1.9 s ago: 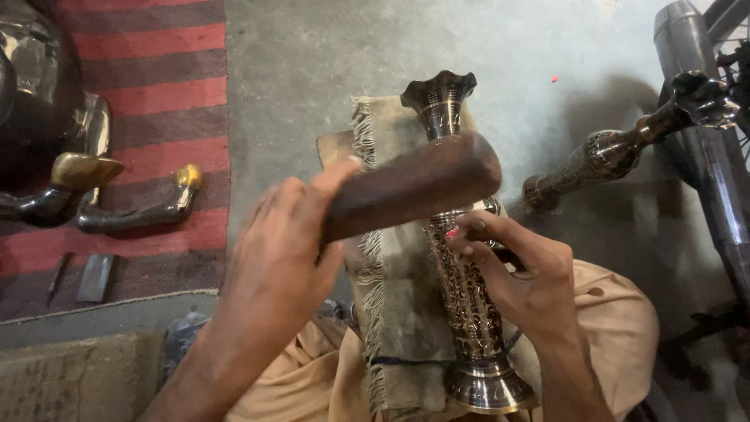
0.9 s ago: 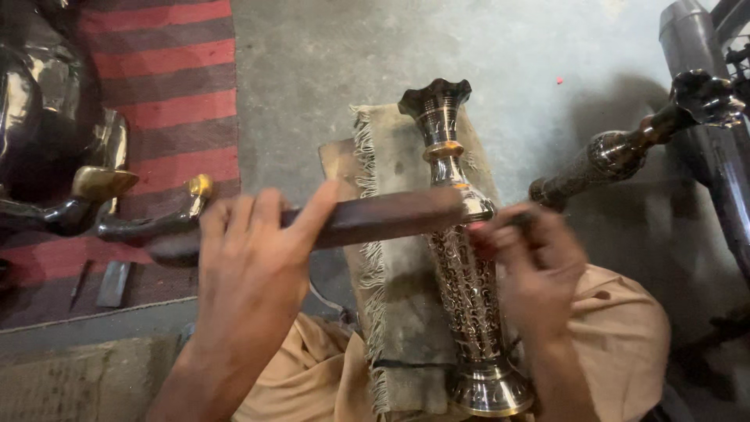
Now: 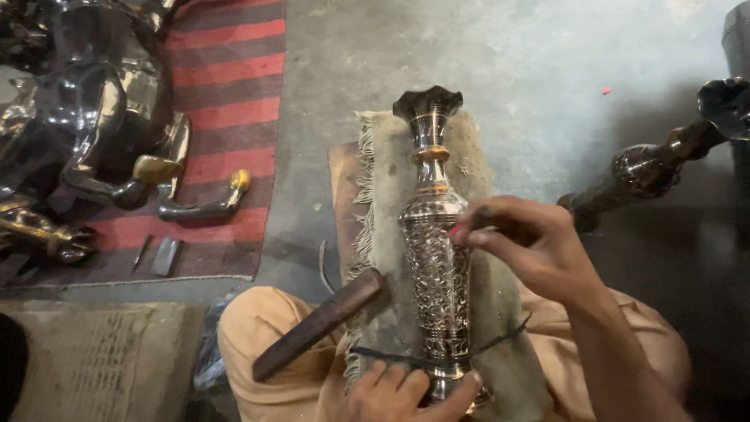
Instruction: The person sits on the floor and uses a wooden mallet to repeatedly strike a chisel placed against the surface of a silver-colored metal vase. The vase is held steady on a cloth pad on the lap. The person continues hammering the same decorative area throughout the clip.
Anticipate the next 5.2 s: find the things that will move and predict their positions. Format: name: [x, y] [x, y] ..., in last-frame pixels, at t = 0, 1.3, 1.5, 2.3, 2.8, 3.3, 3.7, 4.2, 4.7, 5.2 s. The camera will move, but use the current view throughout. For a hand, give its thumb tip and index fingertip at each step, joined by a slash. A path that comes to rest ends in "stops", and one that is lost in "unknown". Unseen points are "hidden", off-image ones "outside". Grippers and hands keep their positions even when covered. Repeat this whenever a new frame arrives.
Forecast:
dark wooden mallet: [319, 325] [325, 254] [350, 249] [337, 245] [339, 239] [332, 240] [322, 230] [324, 251] [275, 282] [321, 225]
small metal chisel: [475, 220] [432, 234] [429, 235] [430, 240] [432, 239] [432, 240] [432, 225] [419, 240] [468, 202] [448, 200]
left hand: [444, 402]/[468, 379] [326, 294]/[311, 225] [330, 285]/[335, 212] [321, 270]/[328, 206] [327, 268]/[320, 201] [316, 257]/[328, 196] [326, 265]/[309, 187] [309, 267]/[305, 211] [328, 303]/[293, 250] [316, 269]/[302, 200]
right hand: [473, 241]/[462, 225] [441, 250]/[425, 230] [443, 248]/[425, 230] [442, 252]/[428, 244] [447, 247]/[429, 239] [442, 250]/[428, 249] [439, 244]/[423, 227] [436, 252]/[409, 233] [468, 211]/[459, 189] [452, 218]/[438, 196]

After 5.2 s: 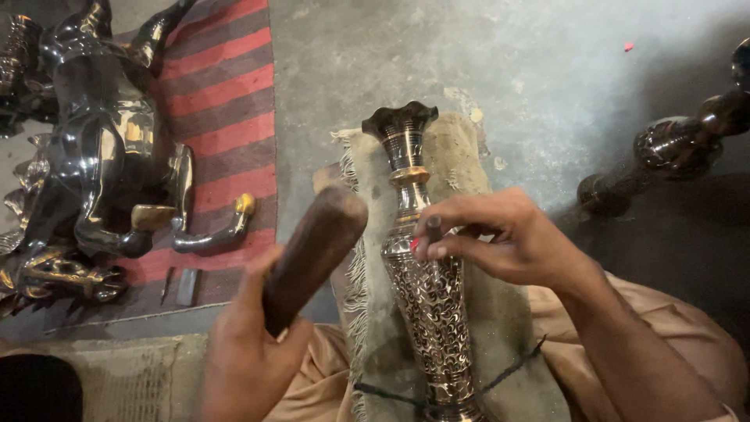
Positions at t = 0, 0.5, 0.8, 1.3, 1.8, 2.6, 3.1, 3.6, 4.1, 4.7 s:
dark wooden mallet: [302, 270] [306, 259] [298, 253] [318, 235] [320, 218] [316, 224] [319, 226] [317, 217] [327, 220] [350, 191]
small metal chisel: [431, 231] [413, 241] [425, 221] [425, 234] [425, 223] [426, 224] [428, 224] [445, 224] [439, 243] [444, 226]
left hand: [303, 316]/[278, 247] [291, 290]/[283, 217] [296, 296]/[276, 219] [295, 272]/[303, 189] [303, 269]/[299, 188] [297, 263]/[300, 185] [291, 253]/[283, 176] [304, 272]/[290, 189] [294, 235]/[342, 163] [311, 254]/[321, 151]
right hand: [438, 250]/[420, 227] [431, 251]/[404, 240] [429, 240]/[414, 219] [428, 247]/[416, 226] [431, 239]/[419, 218] [432, 242]/[419, 228] [432, 244]/[418, 227] [444, 240]/[429, 219] [444, 251]/[434, 239] [440, 243]/[430, 225]

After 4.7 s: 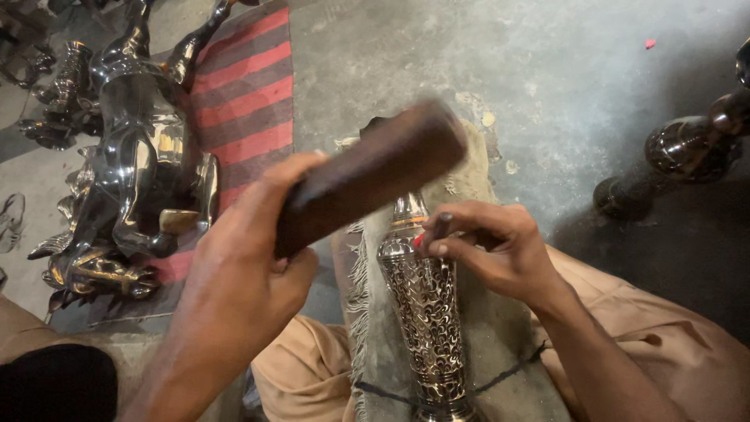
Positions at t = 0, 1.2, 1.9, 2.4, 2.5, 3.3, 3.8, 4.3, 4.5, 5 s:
dark wooden mallet: [334, 197] [336, 186] [325, 216] [305, 220] [301, 236] [322, 357] [322, 357] [328, 337] [312, 296] [268, 262]
small metal chisel: [438, 230] [436, 229] [432, 230] [434, 231] [442, 227] [501, 246] [419, 247] [392, 247] [398, 246] [403, 247]
engraved silver metal vase: [421, 278] [421, 278] [421, 278] [421, 278] [421, 278] [430, 278] [414, 286] [401, 293] stops
left hand: [304, 256]/[309, 161] [292, 240]/[316, 159] [300, 246]/[307, 160] [276, 242]/[308, 178] [284, 268]/[295, 205] [503, 408]/[509, 406] outside/[481, 417] [337, 364]/[333, 318] [320, 324]/[314, 274] [279, 271]/[275, 217]
right hand: [435, 247]/[425, 229] [437, 246]/[427, 222] [435, 242]/[422, 233] [435, 247]/[422, 235] [445, 241]/[434, 228] [499, 251]/[501, 221] [420, 264]/[412, 238] [392, 271]/[386, 240] [397, 271]/[391, 242] [408, 267]/[395, 246]

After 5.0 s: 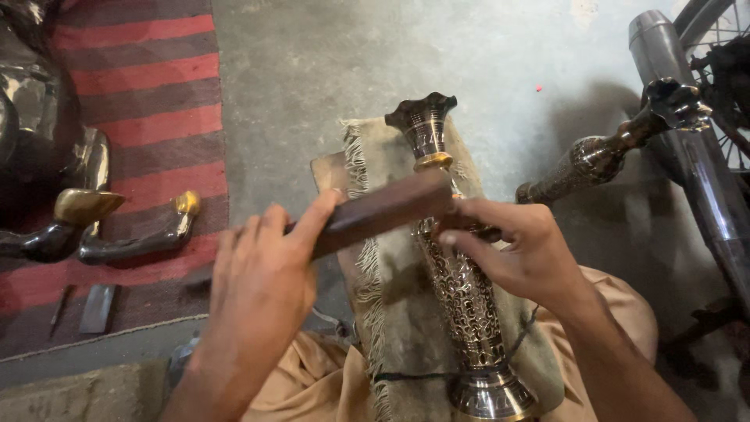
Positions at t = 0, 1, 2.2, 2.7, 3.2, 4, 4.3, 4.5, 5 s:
dark wooden mallet: [332, 231] [356, 204] [350, 201] [335, 243] [352, 204] [362, 195] [343, 203] [344, 203] [363, 180]
small metal chisel: [448, 220] [450, 215] [450, 211] [479, 197] [469, 204] [464, 208] [462, 214] [462, 213] [462, 204]
left hand: [310, 251]/[333, 182] [328, 244]/[338, 180] [324, 231]/[335, 162] [368, 282]/[346, 228] [325, 248]/[326, 179] [320, 222]/[347, 153] [309, 215]/[342, 152] [310, 213]/[342, 152] [325, 218]/[344, 147]
right hand: [451, 240]/[440, 219] [454, 235]/[445, 212] [457, 234]/[443, 208] [471, 211]/[465, 186] [463, 216]/[463, 192] [456, 225]/[457, 202] stops

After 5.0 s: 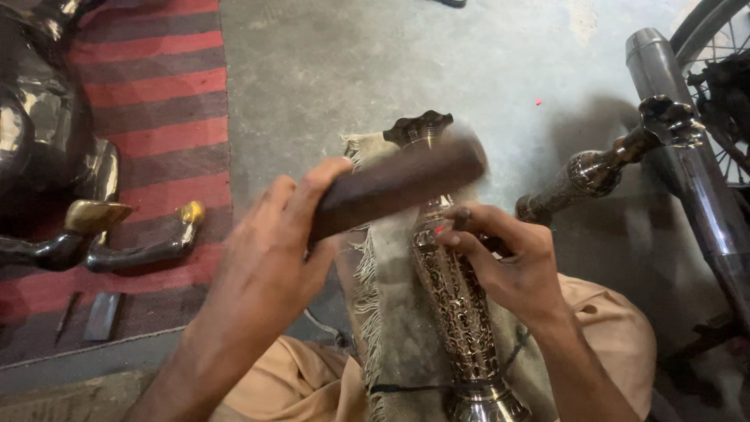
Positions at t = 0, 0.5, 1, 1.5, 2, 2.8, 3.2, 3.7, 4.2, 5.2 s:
dark wooden mallet: [357, 198] [361, 195] [326, 311] [288, 346] [334, 241] [342, 221] [343, 221] [342, 227] [335, 220] [328, 239]
small metal chisel: [457, 219] [456, 217] [451, 217] [442, 218] [440, 222] [446, 222] [445, 222] [447, 224] [446, 223] [437, 216]
left hand: [322, 233]/[340, 165] [333, 217]/[349, 146] [343, 350]/[318, 305] [349, 352]/[313, 314] [323, 282]/[314, 213] [333, 262]/[324, 193] [329, 257]/[330, 191] [324, 253]/[339, 191] [315, 236]/[335, 178] [299, 268]/[321, 202]
right hand: [453, 238]/[449, 217] [449, 236]/[445, 215] [450, 234]/[438, 212] [441, 239]/[429, 212] [447, 233]/[430, 214] [450, 239]/[437, 221] [452, 240]/[438, 226] [453, 240]/[439, 228] [452, 240]/[436, 226] [450, 239]/[433, 222]

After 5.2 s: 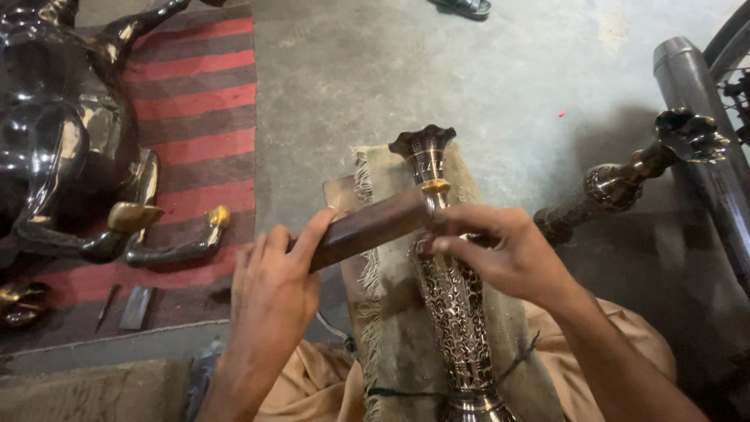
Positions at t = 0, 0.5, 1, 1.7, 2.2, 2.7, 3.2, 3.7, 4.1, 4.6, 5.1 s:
dark wooden mallet: [330, 246] [313, 298] [330, 258] [332, 256] [338, 261] [337, 253] [338, 253] [333, 246] [321, 263] [331, 263] [397, 183]
small metal chisel: [436, 227] [430, 232] [430, 233] [429, 234] [430, 237] [432, 236] [433, 235] [434, 226] [434, 223] [490, 235] [495, 235]
left hand: [303, 272]/[324, 211] [356, 333]/[329, 290] [329, 297]/[309, 235] [332, 287]/[315, 224] [326, 289]/[330, 230] [325, 268]/[323, 215] [329, 284]/[328, 220] [336, 281]/[314, 211] [302, 294]/[304, 234] [358, 301]/[335, 256] [359, 205]/[412, 137]
right hand: [448, 250]/[432, 232] [440, 253]/[422, 231] [442, 250]/[424, 227] [441, 249]/[423, 233] [443, 251]/[426, 241] [442, 250]/[422, 243] [443, 250]/[418, 235] [442, 245]/[423, 228] [446, 234]/[429, 221] [482, 240]/[487, 222] [484, 237]/[494, 222]

